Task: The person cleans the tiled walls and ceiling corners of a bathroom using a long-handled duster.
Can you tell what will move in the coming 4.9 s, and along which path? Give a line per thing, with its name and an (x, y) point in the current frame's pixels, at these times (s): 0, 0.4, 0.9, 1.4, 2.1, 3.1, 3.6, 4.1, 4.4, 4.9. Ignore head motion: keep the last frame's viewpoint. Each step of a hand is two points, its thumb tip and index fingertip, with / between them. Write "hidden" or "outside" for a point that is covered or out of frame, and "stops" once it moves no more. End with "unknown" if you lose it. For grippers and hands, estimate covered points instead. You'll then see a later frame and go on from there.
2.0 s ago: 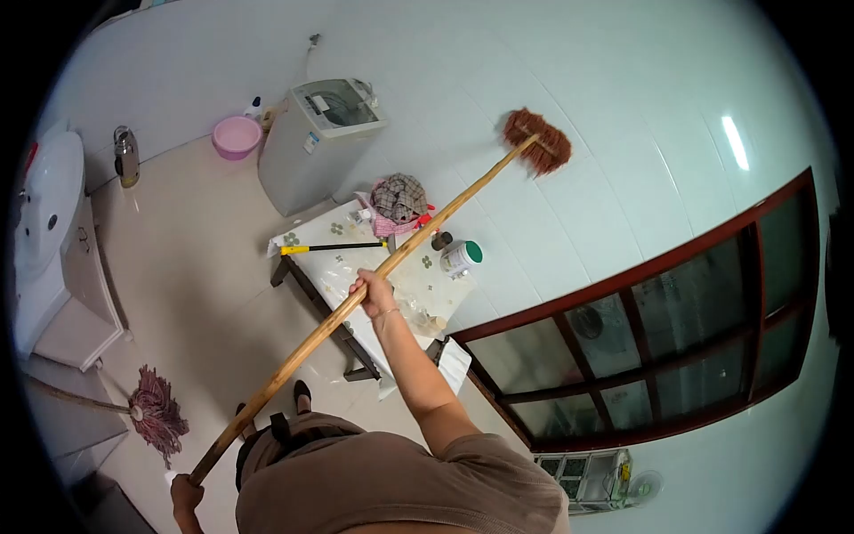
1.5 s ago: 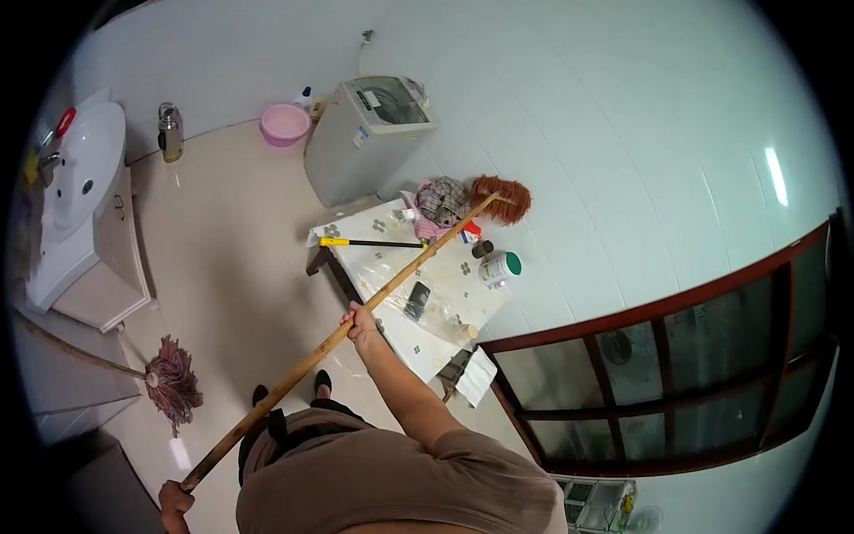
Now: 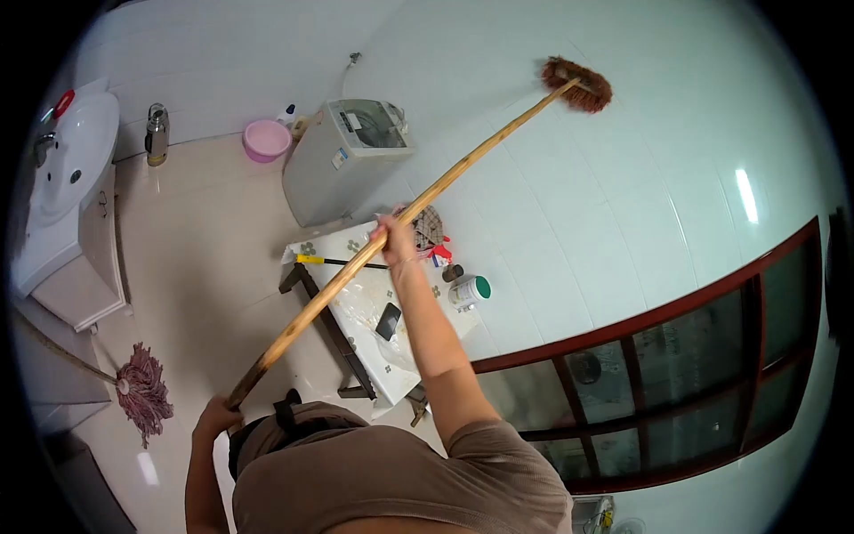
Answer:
long wooden-handled duster with reddish-brown head: (420, 203) (360, 272) (338, 324) (375, 328) (450, 206) (308, 281) (292, 247) (301, 227) (289, 227) (286, 225)
left hand: (240, 418)/(231, 416) (210, 487)/(198, 480) (169, 508)/(162, 501) (163, 462)/(162, 464) (257, 399)/(251, 398) (172, 472)/(171, 471) (113, 385)/(112, 385) (131, 313)/(124, 318) (163, 300)/(157, 305) (141, 287)/(139, 292)
right hand: (381, 218)/(382, 220) (315, 296)/(318, 301) (290, 345)/(295, 353) (319, 341)/(325, 349) (421, 205)/(422, 211) (288, 287)/(292, 293) (266, 258)/(268, 263) (266, 255)/(269, 252) (260, 244)/(262, 249) (250, 246)/(250, 252)

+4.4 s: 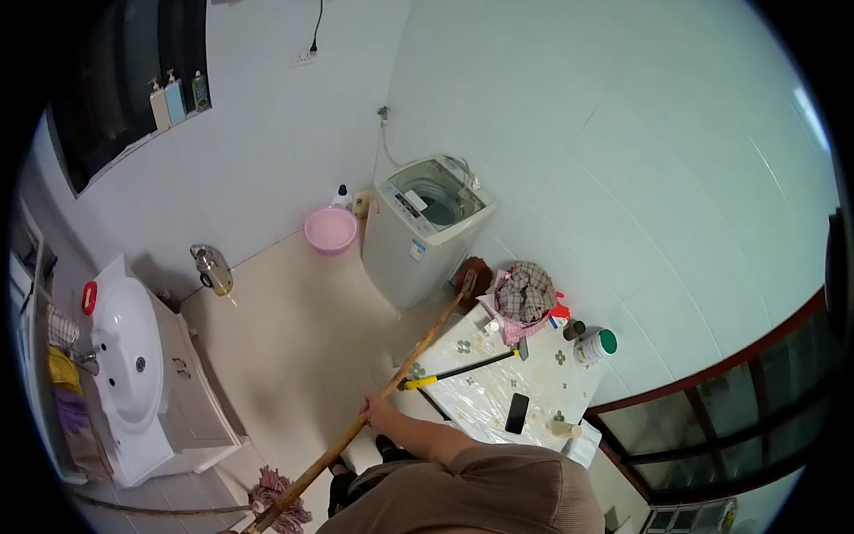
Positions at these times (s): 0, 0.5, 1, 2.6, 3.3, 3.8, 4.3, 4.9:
long wooden-handled duster with reddish-brown head: (387, 391) (383, 395) (397, 339) hidden (662, 88) (538, 47) (439, 34) (602, 70)
left hand: (287, 521)/(284, 521) (259, 497)/(258, 497) (257, 487)/(257, 489) unknown
right hand: (362, 402)/(366, 408) (352, 411)/(354, 420) (353, 380)/(357, 390) unknown

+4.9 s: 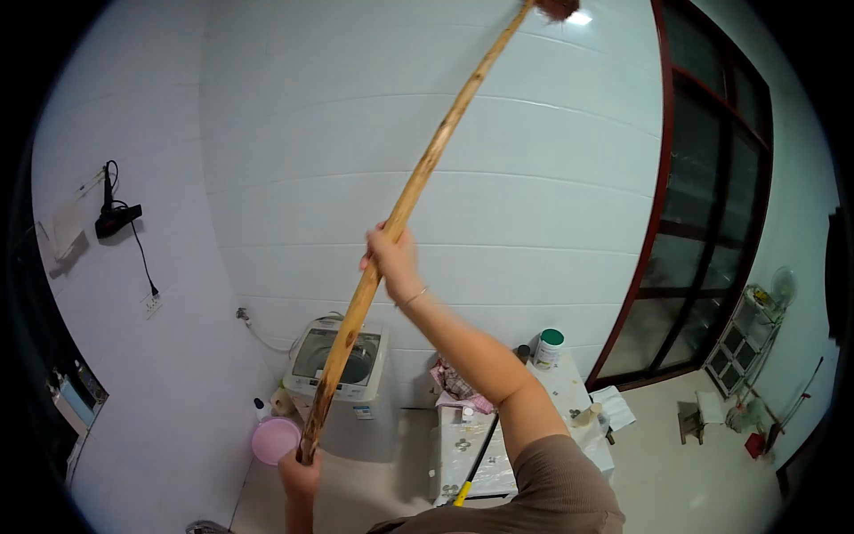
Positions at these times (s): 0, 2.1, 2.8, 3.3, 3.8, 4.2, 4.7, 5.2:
long wooden-handled duster with reddish-brown head: (414, 187) (383, 254) (472, 265) (362, 275) (283, 282) (278, 208) (277, 126) (230, 102)
left hand: (315, 454)/(307, 458) outside (283, 487)/(276, 496) unknown
right hand: (371, 233)/(379, 230) (317, 344)/(323, 329) (460, 259)/(464, 256) unknown

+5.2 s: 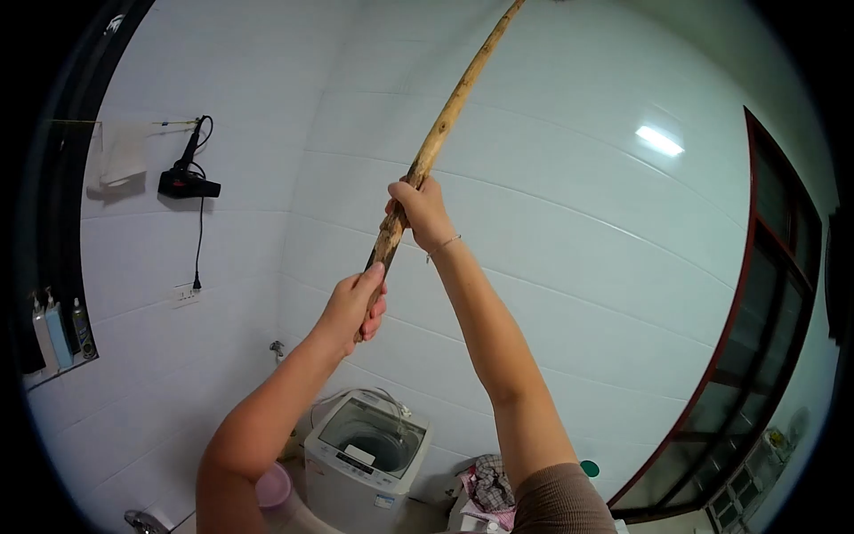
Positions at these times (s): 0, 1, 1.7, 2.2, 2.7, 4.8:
long wooden-handled duster with reddish-brown head: (438, 133) (250, 104) (235, 197) (226, 230) (220, 259) hidden
left hand: (378, 264)/(382, 291) (216, 181)/(230, 195) (194, 387)/(197, 409) unknown
right hand: (393, 186)/(396, 196) (224, 171)/(237, 170) (197, 285)/(201, 286) unknown

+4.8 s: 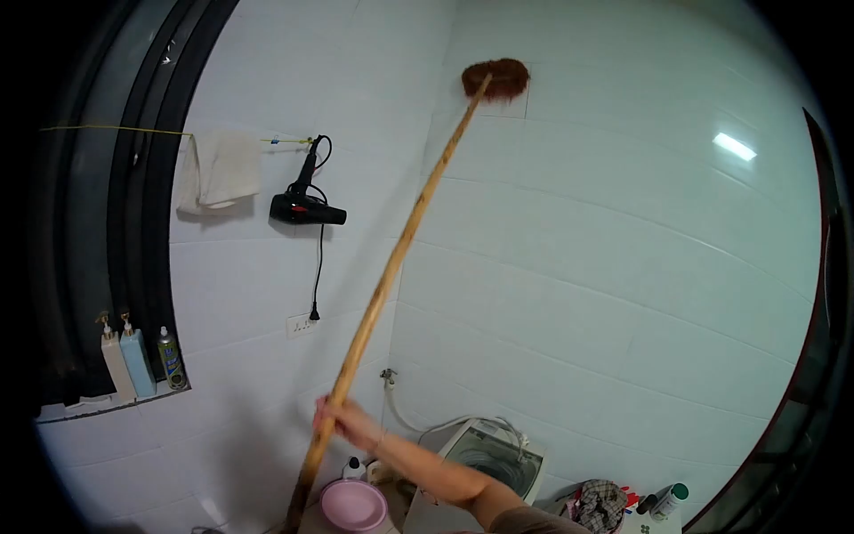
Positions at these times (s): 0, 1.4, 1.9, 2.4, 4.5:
long wooden-handled duster with reddish-brown head: hidden (364, 297) (388, 285) (419, 268) (454, 249)

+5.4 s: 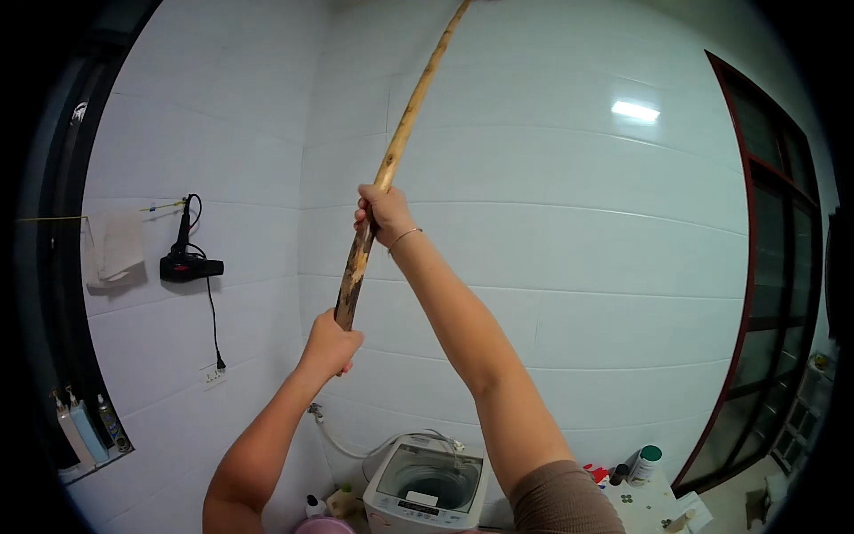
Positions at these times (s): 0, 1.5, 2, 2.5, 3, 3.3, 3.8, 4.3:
long wooden-handled duster with reddish-brown head: (399, 140) (285, 170) (284, 203) (375, 191) (430, 189) (380, 204) (293, 218) (271, 234)
left hand: (355, 335)/(348, 333) (258, 371)/(253, 368) (286, 417)/(281, 415) (326, 422)/(321, 416) (335, 401)/(329, 396) (297, 416)/(292, 411) (280, 443)/(274, 440) (291, 465)/(284, 465)
right hand: (359, 187)/(366, 195) (267, 221)/(280, 217) (271, 270)/(285, 260) (337, 275)/(354, 266) (391, 237)/(406, 234) (345, 252)/(363, 247) (277, 269)/(292, 260) (264, 284)/(279, 275)

